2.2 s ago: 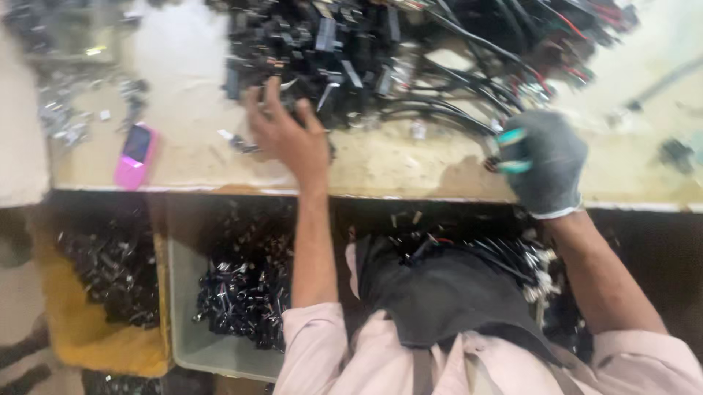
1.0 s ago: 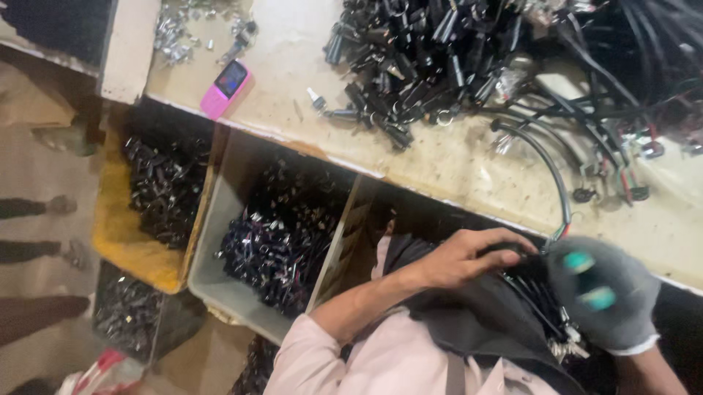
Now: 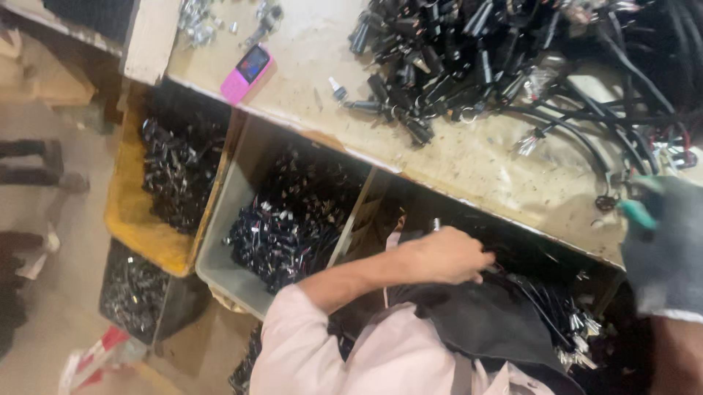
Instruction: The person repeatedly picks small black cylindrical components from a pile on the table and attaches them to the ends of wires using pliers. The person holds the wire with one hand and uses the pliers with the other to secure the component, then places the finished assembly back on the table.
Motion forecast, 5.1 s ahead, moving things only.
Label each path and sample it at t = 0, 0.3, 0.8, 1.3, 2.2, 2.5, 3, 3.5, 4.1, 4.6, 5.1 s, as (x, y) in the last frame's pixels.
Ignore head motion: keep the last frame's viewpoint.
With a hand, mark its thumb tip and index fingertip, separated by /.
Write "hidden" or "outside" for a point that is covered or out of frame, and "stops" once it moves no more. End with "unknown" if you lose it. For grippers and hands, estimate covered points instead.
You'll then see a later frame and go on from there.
green-handled pliers: (639, 201) (611, 228) (590, 257) (575, 301) (661, 149) (573, 223) (562, 233) (493, 289) (685, 258) (649, 223) (614, 242)
black cylindrical lock barrel: (362, 105) (374, 111) (475, 225) (529, 257) hidden hidden hidden hidden hidden hidden hidden
black cylindrical lock barrel: hidden hidden (418, 134) (418, 134) (418, 134) (418, 134) (439, 170) (483, 248) (511, 271) hidden hidden
black cable with colored leads: (611, 126) (611, 126) (655, 156) (628, 172) (649, 251) hidden hidden hidden hidden hidden hidden
black cable with colored leads: (571, 134) (571, 134) (571, 134) (571, 134) (571, 134) (568, 153) (570, 161) (525, 184) (532, 192) hidden hidden
black cable with colored leads: hidden hidden (644, 147) (644, 147) (644, 147) (644, 147) (644, 147) (644, 147) (644, 147) (617, 140) (609, 162)
left hand: (486, 257)/(507, 246) (370, 116)/(370, 90) (489, 227)/(488, 223) (534, 258)/(546, 255) (555, 334)/(593, 314) (470, 257)/(491, 249) (463, 188)/(452, 156) (508, 263)/(517, 241) (525, 296)/(540, 243) (449, 111)/(443, 76) (486, 204)/(494, 175)
right hand: (616, 214)/(626, 206) (608, 221)/(622, 216) (600, 247)/(613, 239) (568, 279)/(577, 254) (638, 159)/(633, 168) (594, 224)/(604, 217) (572, 245)/(584, 225) (514, 278)/(513, 261) (544, 244)/(556, 238) (649, 235)/(667, 230) (611, 246)/(634, 246)

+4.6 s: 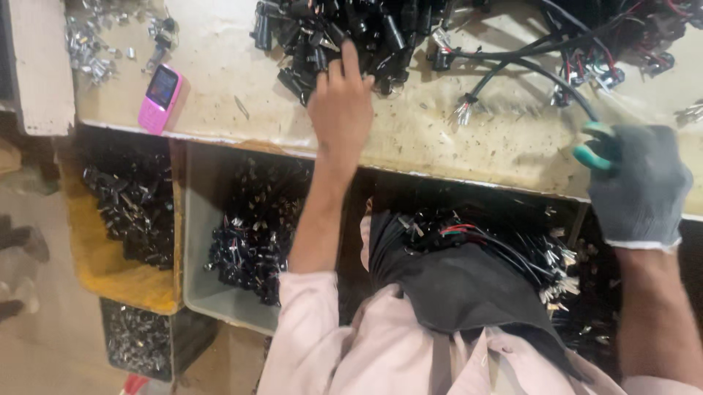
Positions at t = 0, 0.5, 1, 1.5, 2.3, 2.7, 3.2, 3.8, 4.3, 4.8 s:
green-handled pliers: (596, 146) (567, 174) (546, 259) (596, 223) (580, 49) outside (522, 59) (567, 128) (619, 172) (538, 184)
black cylindrical lock barrel: hidden (433, 158) (473, 208) (470, 215) hidden hidden hidden hidden hidden hidden
black cylindrical lock barrel: hidden hidden hidden hidden hidden hidden hidden (329, 72) (448, 161) (468, 203)
black cable with colored leads: (544, 71) (540, 97) (501, 129) (477, 127) hidden hidden hidden hidden hidden hidden
black cable with colored leads: hidden hidden hidden hidden hidden hidden hidden (508, 109) (534, 128) (489, 126)
bundle of black cables: (593, 24) (593, 24) (593, 24) (593, 24) (593, 24) outside outside (559, 32) stops
left hand: (378, 82)/(361, 47) (428, 173)/(431, 141) (475, 220)/(478, 186) (490, 232)/(495, 203) (467, 246)/(489, 218) (345, 75)/(312, 24) (348, 75)/(339, 43) (347, 95)/(331, 70) (469, 176)/(465, 152) (479, 207)/(486, 188)
right hand: (599, 158)/(614, 149) (566, 178)/(587, 173) (505, 242)/(510, 223) (531, 211)/(533, 207) (572, 62)/(593, 46) outside (550, 57)/(561, 51) (568, 141)/(579, 124) (597, 167)/(616, 156) (557, 187)/(564, 178)

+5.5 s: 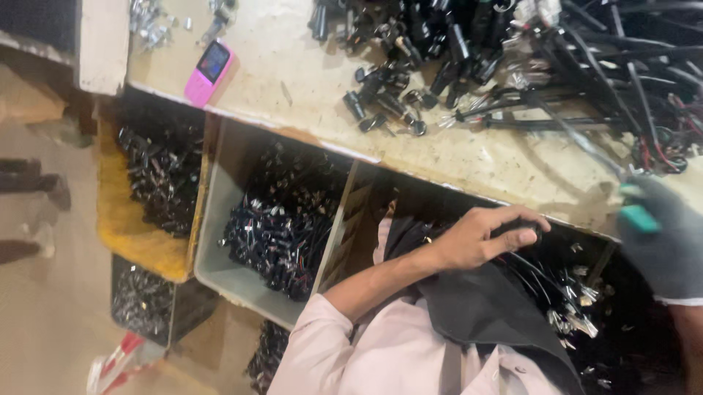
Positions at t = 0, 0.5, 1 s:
green-handled pliers: (636, 208) (607, 256) outside
black cable with colored leads: (579, 139) (549, 146) (549, 182)
left hand: (532, 236)/(540, 228) (536, 252)/(541, 228) (523, 279)/(553, 236)
right hand: (611, 209)/(624, 188) (557, 235)/(568, 227) (601, 209)/(618, 202)

